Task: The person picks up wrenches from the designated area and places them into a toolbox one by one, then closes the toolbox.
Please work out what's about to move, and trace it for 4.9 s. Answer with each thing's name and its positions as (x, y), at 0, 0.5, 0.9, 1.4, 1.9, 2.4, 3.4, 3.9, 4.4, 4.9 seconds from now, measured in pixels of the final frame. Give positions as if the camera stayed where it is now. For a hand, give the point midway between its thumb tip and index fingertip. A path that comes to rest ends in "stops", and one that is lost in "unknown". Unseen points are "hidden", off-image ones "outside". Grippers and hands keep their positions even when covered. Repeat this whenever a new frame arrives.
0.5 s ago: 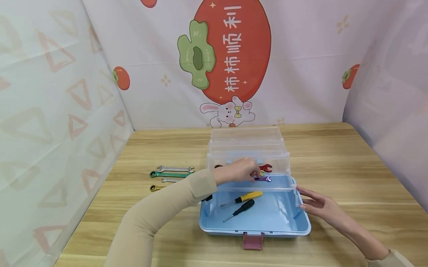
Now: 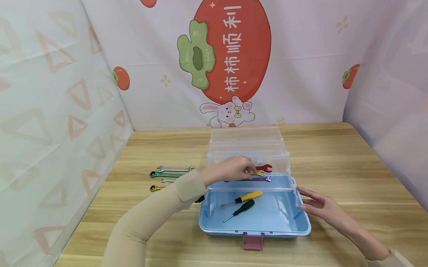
gold ratchet wrench: (159, 188) (159, 188) (159, 188) (159, 188) (159, 188) (159, 188) (178, 185) stops
left hand: (255, 177) (245, 175) (235, 173) (218, 173) (203, 177) (193, 182) (179, 189) stops

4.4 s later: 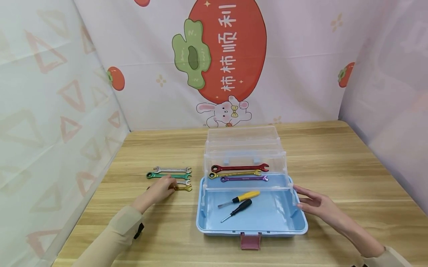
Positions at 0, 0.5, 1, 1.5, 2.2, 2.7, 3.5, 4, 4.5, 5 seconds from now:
gold ratchet wrench: (175, 188) (176, 188) (176, 189) (176, 188) (179, 182) (181, 175) (197, 169) (216, 166) (233, 168) (240, 175)
left hand: (175, 191) (175, 190) (174, 192) (175, 191) (178, 187) (179, 181) (196, 174) (216, 170) (233, 173) (242, 179)

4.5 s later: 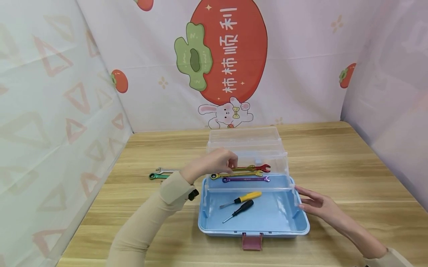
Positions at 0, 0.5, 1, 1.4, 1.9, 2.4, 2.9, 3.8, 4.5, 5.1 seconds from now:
gold ratchet wrench: (234, 168) (241, 175) (242, 181) (239, 184) stops
left hand: (235, 173) (243, 180) (245, 185) (246, 187) (245, 186) (246, 186) (244, 181) (218, 171) (200, 173) (189, 178)

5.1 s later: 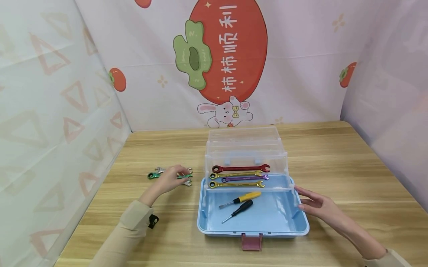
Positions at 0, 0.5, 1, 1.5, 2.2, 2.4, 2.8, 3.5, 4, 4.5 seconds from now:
small silver wrench: (185, 183) (185, 183) (183, 183) (182, 183) (181, 184) (182, 184) (182, 180) (184, 167) (185, 157) (192, 149)
left hand: (188, 178) (183, 182) (181, 183) (179, 184) (178, 184) (178, 185) (179, 184) (182, 171) (184, 159) (192, 152)

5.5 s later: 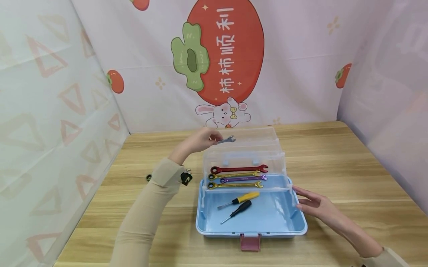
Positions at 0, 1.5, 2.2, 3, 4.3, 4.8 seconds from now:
small silver wrench: (221, 142) (240, 153) (239, 155) stops
left hand: (220, 142) (243, 153) (244, 156) (232, 150) (182, 168) (176, 175)

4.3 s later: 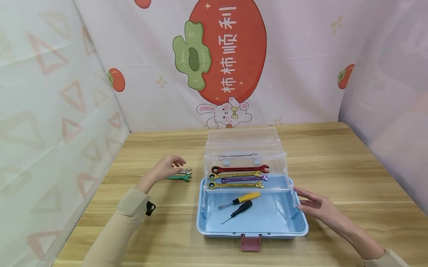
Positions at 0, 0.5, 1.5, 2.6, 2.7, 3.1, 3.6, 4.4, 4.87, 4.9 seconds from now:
green ratchet wrench: (173, 177) (173, 177) (178, 177) (179, 178) (178, 178) (180, 175) (185, 170) (192, 155) (200, 146) (200, 146)
left hand: (183, 167) (177, 175) (175, 179) (173, 181) (173, 181) (175, 179) (178, 174) (184, 160) (192, 151) (193, 151)

